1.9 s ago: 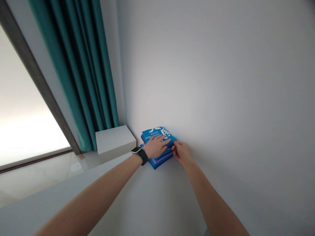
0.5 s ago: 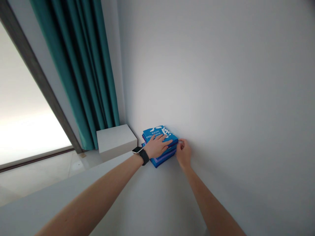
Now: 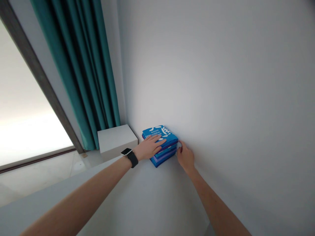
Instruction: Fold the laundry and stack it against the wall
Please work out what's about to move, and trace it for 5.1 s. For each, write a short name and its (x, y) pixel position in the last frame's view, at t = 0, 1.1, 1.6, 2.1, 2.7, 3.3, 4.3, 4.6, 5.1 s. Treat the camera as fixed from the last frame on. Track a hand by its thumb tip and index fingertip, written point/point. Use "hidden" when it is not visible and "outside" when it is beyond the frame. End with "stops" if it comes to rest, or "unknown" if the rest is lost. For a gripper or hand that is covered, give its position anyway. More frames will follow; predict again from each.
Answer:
left hand: (162, 148)/(167, 141) (157, 151)/(159, 139) (156, 148)/(156, 137) (161, 139)/(154, 131) (162, 143)/(153, 133) (161, 144)/(153, 134) (155, 143)/(149, 133) (154, 141)/(148, 133) (152, 146)/(149, 136)
right hand: (180, 147)/(179, 141) (171, 141)/(169, 140) (173, 140)/(169, 140) (159, 134)/(155, 130) (155, 137)/(156, 131) (155, 137)/(156, 130) (164, 139)/(161, 132) (169, 149)/(174, 139) (169, 152)/(175, 144)

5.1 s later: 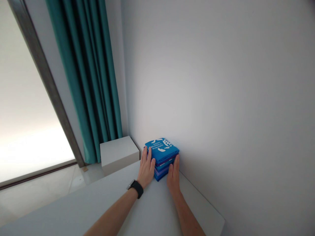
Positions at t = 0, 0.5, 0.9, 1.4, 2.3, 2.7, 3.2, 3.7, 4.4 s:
left hand: (153, 159)/(150, 148) (147, 180)/(148, 164) (128, 194)/(131, 176) (103, 221)/(108, 209) outside outside outside unknown
right hand: (171, 165)/(177, 156) (167, 171)/(172, 159) (152, 184)/(153, 172) (135, 202)/(134, 190) outside outside outside outside unknown

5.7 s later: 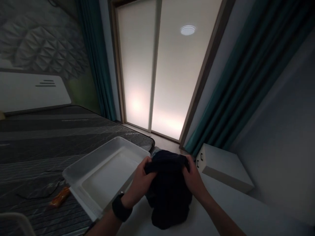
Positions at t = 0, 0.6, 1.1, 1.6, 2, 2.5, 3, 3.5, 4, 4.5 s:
dark navy T-shirt with patterned sleeves: (169, 187) (200, 208) outside (208, 230) outside outside outside outside outside (201, 191)
left hand: (158, 169)/(151, 169) (193, 206)/(198, 200) (185, 202)/(185, 188) (176, 190)/(178, 190) (191, 206)/(187, 207) (180, 189)/(183, 185) (184, 204)/(185, 200) outside/(199, 223) (193, 206)/(193, 203) (196, 162)/(200, 161)
right hand: (180, 163)/(179, 161) (210, 229)/(200, 199) outside outside outside outside (203, 210)/(196, 186) (252, 198)/(241, 187) (296, 231)/(271, 218) (196, 220)/(190, 207)

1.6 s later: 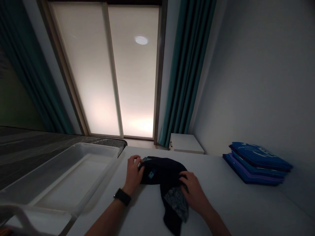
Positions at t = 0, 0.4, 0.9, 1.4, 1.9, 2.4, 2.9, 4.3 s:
dark navy T-shirt with patterned sleeves: (166, 180) (170, 179) (166, 182) (161, 201) (172, 190) (172, 184) (163, 160) (170, 180)
left hand: (142, 166)/(143, 164) (150, 167)/(149, 170) (143, 162)/(146, 159) (143, 165)/(145, 164) (160, 180)/(158, 176) (155, 170)/(155, 169) (156, 142)/(159, 140) (146, 199)/(148, 197)
right hand: (184, 186)/(177, 182) (198, 172)/(193, 169) (176, 186)/(175, 191) (156, 164)/(151, 152) (181, 145)/(177, 142) (192, 147)/(187, 149) (159, 179)/(156, 175) (208, 212)/(194, 198)

